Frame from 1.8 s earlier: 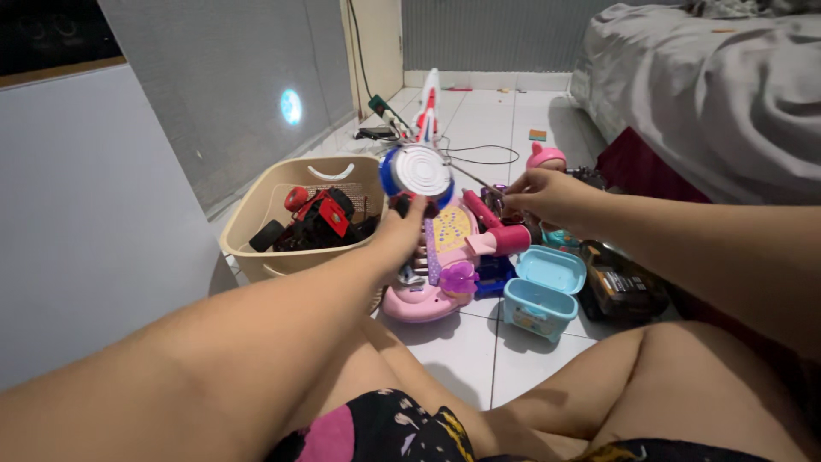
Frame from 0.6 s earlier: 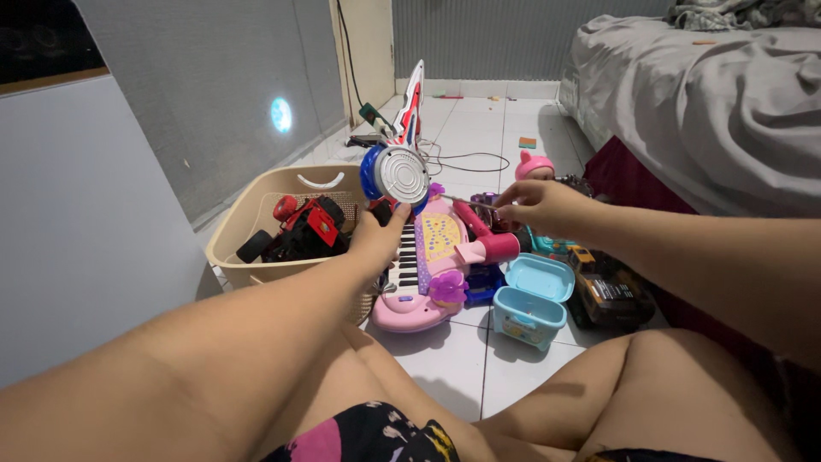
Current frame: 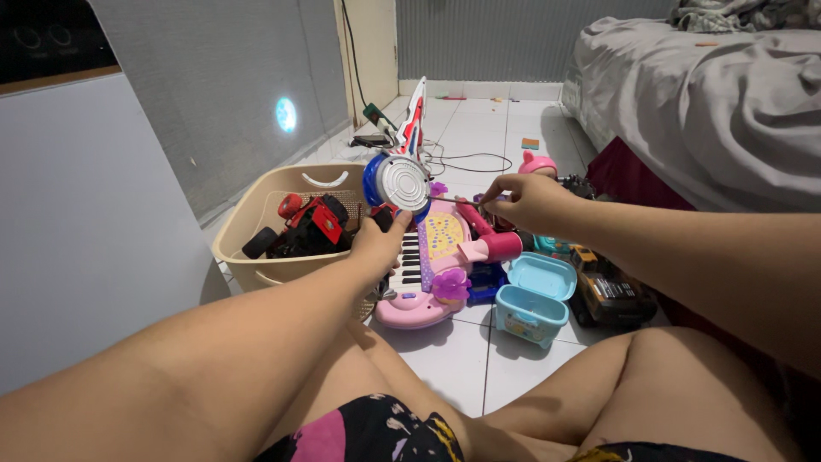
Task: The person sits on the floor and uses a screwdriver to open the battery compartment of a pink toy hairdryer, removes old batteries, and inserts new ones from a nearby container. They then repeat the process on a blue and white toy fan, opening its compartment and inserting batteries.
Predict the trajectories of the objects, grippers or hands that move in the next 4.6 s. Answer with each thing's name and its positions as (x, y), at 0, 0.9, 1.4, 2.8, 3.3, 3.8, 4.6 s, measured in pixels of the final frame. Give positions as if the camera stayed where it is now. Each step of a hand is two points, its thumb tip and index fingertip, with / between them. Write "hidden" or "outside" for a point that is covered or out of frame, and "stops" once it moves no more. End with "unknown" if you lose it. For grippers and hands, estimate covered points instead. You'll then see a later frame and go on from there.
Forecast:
toy sword with blue and silver disc: (402, 182) (409, 185) (413, 187) (422, 188) (425, 192) (436, 209) (423, 264)
long green-handled screwdriver: (471, 201) (477, 203) (481, 202) (492, 205) (494, 207) (501, 226) (579, 237)
left hand: (410, 213)/(389, 229) (417, 214)/(397, 231) (419, 214)/(407, 237) (428, 213)/(419, 242) (429, 216)/(420, 232) (436, 241)/(403, 244) (426, 296)/(396, 300)
right hand: (489, 209)/(487, 208) (496, 210)/(493, 208) (499, 210)/(496, 208) (509, 212)/(507, 209) (510, 216)/(509, 212) (517, 226)/(517, 222) (504, 277)/(493, 276)

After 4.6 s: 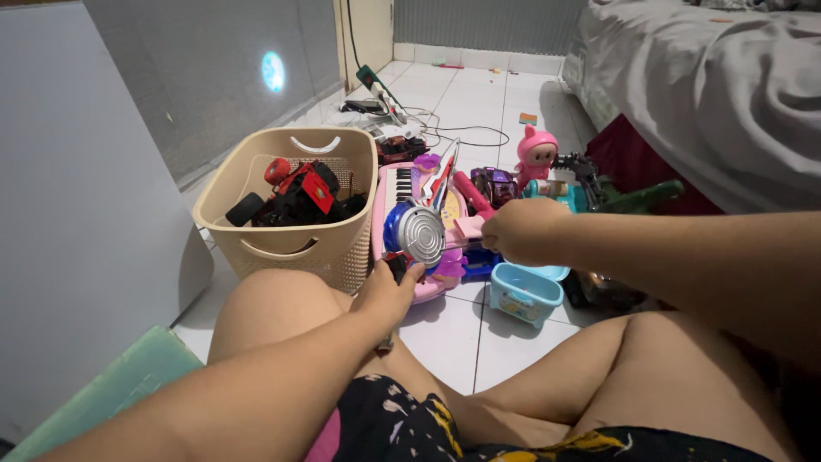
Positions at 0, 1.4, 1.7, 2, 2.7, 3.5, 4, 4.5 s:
long green-handled screwdriver: (584, 210) (462, 240) (461, 239) (564, 211) (578, 205) (458, 236) stops
right hand: (503, 249)/(492, 247) (471, 248)/(487, 252) (467, 246)/(474, 240) (484, 240)/(473, 239) (476, 243)/(476, 234) (462, 240)/(471, 233) (459, 246)/(470, 236) (462, 251)/(471, 241)

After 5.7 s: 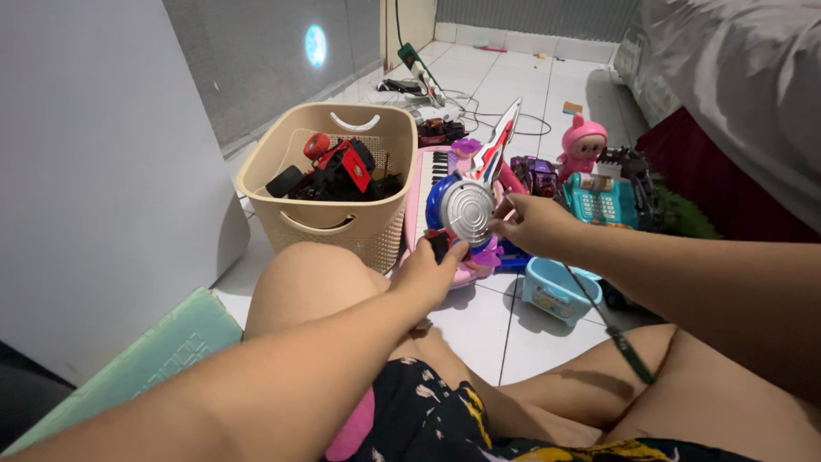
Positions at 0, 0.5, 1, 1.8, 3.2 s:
toy sword with blue and silver disc: (464, 210) (474, 204) (469, 205) (520, 205) (504, 201)
long green-handled screwdriver: (584, 290) (574, 292) (575, 286) (573, 319) (501, 323)
left hand: (465, 247)/(434, 249) (470, 238)/(445, 249) (471, 228)/(464, 262) (515, 227)/(505, 252) (501, 220)/(495, 247)
right hand: (493, 228)/(501, 224) (496, 224)/(504, 220) (516, 211)/(519, 213) (599, 266)/(596, 269) (513, 291)/(511, 301)

